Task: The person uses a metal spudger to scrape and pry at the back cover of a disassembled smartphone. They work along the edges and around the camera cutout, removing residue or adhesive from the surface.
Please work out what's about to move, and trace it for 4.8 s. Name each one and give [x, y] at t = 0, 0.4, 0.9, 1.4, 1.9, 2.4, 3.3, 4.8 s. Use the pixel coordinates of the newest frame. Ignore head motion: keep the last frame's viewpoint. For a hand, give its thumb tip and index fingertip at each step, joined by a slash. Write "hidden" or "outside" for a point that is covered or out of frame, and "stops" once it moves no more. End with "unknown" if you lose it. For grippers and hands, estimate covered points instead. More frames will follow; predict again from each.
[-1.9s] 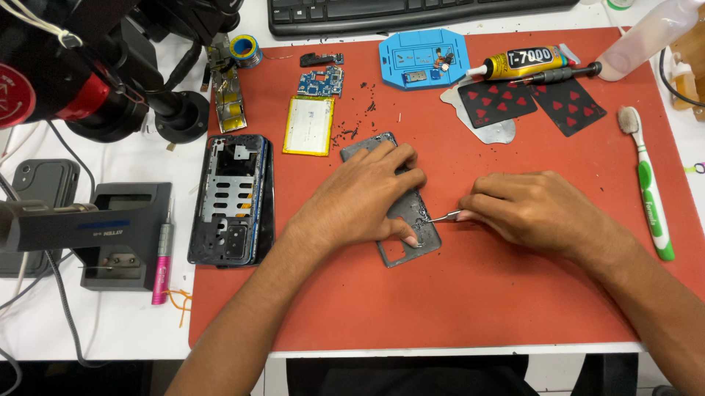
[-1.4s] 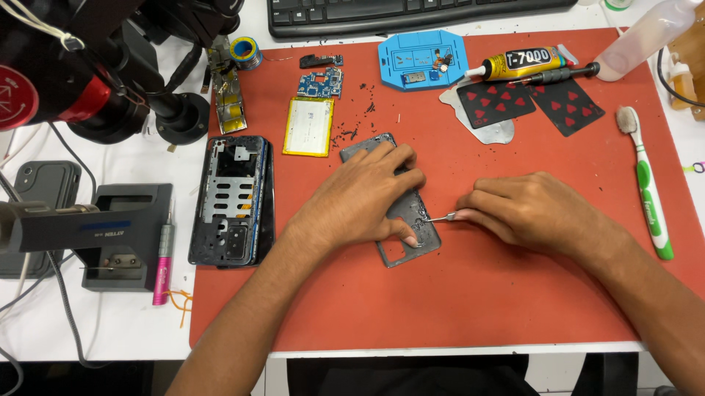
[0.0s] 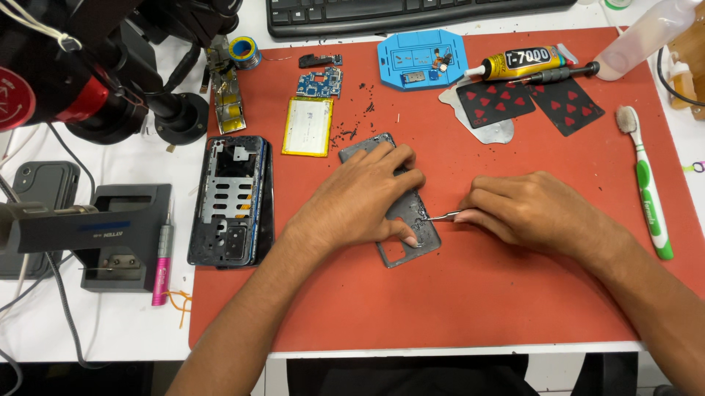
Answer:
metal spudger: [455, 216] [456, 215] [455, 215] [450, 215] [452, 216] [454, 215] [471, 213] [477, 197]
left hand: [413, 245]/[412, 190] [413, 245]/[413, 190] [413, 245]/[412, 189] [413, 246]/[412, 189] [414, 245]/[413, 190] [415, 245]/[411, 188] [414, 246]/[412, 187] [395, 283]/[408, 199]
right hand: [460, 217]/[475, 210] [461, 219]/[467, 211] [459, 215]/[473, 212] [456, 212]/[464, 207] [458, 216]/[466, 210] [458, 217]/[464, 211] [458, 231]/[457, 207] [467, 207]/[474, 197]

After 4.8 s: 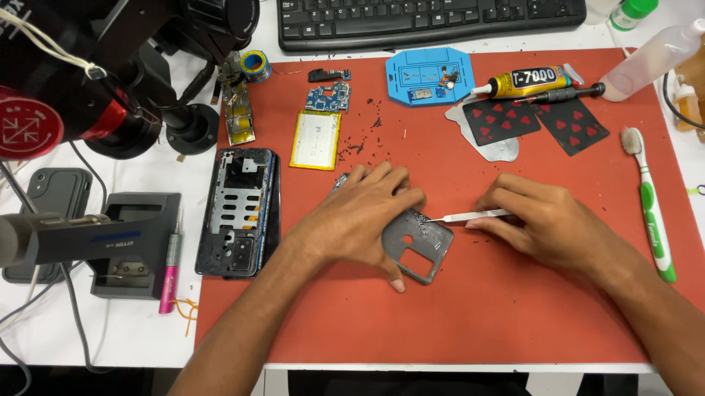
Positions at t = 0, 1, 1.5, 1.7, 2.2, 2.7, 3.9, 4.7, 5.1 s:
metal spudger: [480, 215] [470, 206] [467, 209] [467, 211] [468, 213] [469, 210] [464, 210] [471, 205] [467, 210]
left hand: [398, 297]/[412, 214] [430, 276]/[412, 211] [431, 276]/[413, 211] [430, 275]/[412, 211] [432, 276]/[413, 210] [432, 275]/[413, 210] [435, 273]/[413, 208] [413, 278]/[428, 210] [408, 280]/[436, 211]
right hand: [471, 224]/[478, 214] [479, 206]/[477, 197] [474, 212]/[479, 206] [476, 214]/[474, 209] [474, 221]/[476, 210] [465, 216]/[472, 200] [470, 211]/[477, 208] [470, 202]/[472, 196] [468, 205]/[474, 202]

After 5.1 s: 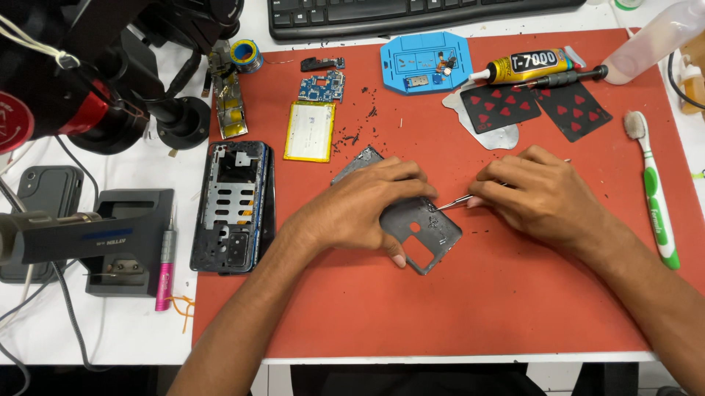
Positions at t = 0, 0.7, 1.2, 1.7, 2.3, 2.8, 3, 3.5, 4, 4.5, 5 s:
dark gray phone back cover: [398, 210] [399, 213] [405, 211] [407, 211] [407, 211] [408, 205] stops
metal spudger: [466, 199] [465, 200] [486, 194] [478, 194] [485, 193] [474, 200] [467, 205] [473, 204] [479, 206] stops
left hand: [407, 272]/[434, 201] [407, 273]/[433, 203] [422, 269]/[430, 198] [429, 264]/[430, 196] [426, 267]/[434, 200] [413, 261]/[441, 200] [447, 241]/[441, 200] [453, 227]/[438, 198] stops
right hand: [467, 194]/[473, 191] [465, 196]/[475, 193] [470, 207]/[478, 186] [484, 191]/[487, 190] [486, 191]/[482, 198] [485, 190]/[476, 193] [479, 193]/[471, 196] [473, 207]/[482, 200] [471, 212]/[478, 204] [471, 207]/[479, 198] [469, 214]/[474, 202]

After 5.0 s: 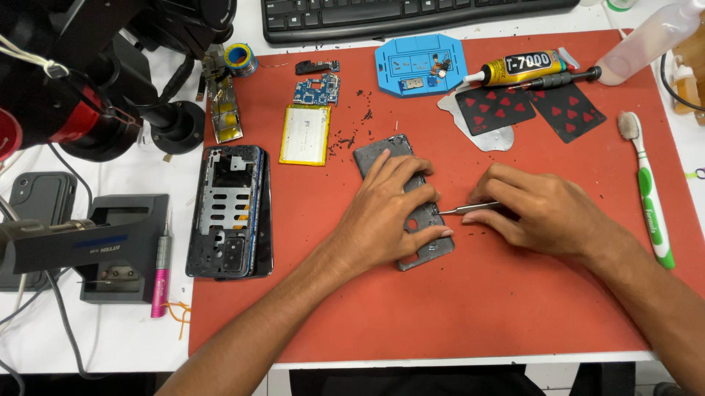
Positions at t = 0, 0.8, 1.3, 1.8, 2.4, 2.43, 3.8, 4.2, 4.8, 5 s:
metal spudger: [479, 206] [478, 211] [475, 211] [463, 212] [457, 214] [457, 214] [464, 208] [474, 191] [489, 191] [488, 192]
left hand: [450, 232]/[433, 205] [450, 233]/[433, 204] [450, 232]/[433, 204] [452, 233]/[434, 203] [452, 230]/[434, 197] [452, 230]/[434, 196] [460, 231]/[417, 151] [433, 229]/[421, 163] [433, 235]/[426, 173] [433, 234]/[427, 170]
right hand: [466, 216]/[471, 204] [472, 216]/[477, 207] [473, 209]/[471, 207] [464, 225]/[494, 222] [461, 223]/[489, 226] [462, 223]/[486, 225] [473, 211]/[485, 214] [495, 192]/[478, 181] [478, 186]/[474, 182] [471, 197]/[477, 189]

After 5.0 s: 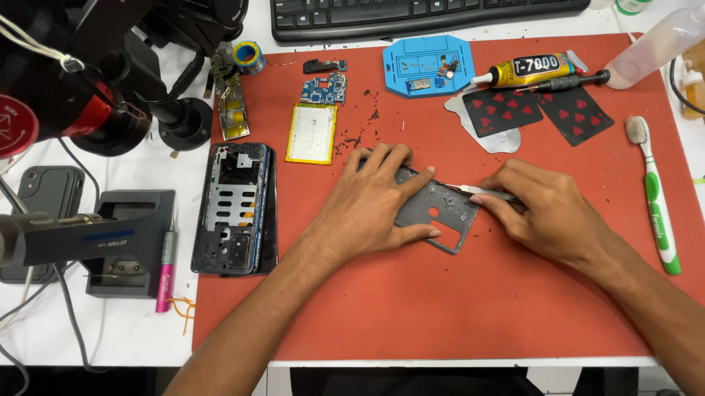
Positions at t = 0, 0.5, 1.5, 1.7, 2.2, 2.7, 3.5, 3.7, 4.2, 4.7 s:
metal spudger: [492, 194] [493, 196] [463, 202] [460, 208] [463, 222] [455, 219] [518, 214] [516, 217] [514, 222] [508, 218]
left hand: [437, 235]/[432, 170] [437, 234]/[430, 170] [448, 206]/[452, 188] [449, 204]/[435, 215] [449, 233]/[436, 232] [442, 219]/[427, 232] [452, 233]/[434, 232] [448, 234]/[434, 236] [462, 237]/[434, 245] [441, 233]/[438, 233]
right hand: [476, 198]/[481, 190] [470, 201]/[475, 185] [469, 207]/[459, 191] [468, 209]/[459, 199] [470, 225]/[494, 231] [467, 219]/[468, 214] [471, 222]/[487, 228] [473, 225]/[496, 233] [471, 226]/[496, 237] [469, 225]/[462, 213]

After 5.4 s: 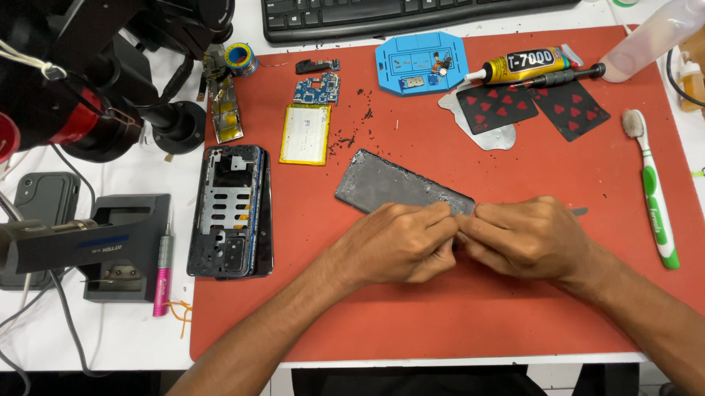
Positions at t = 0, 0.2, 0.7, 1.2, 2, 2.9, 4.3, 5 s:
right hand: [466, 229]/[463, 224] [468, 232]/[481, 237] [468, 227]/[489, 239] [461, 218]/[483, 225] [469, 223]/[455, 216] [463, 229]/[473, 233] [464, 228]/[502, 238] [463, 221]/[496, 234]

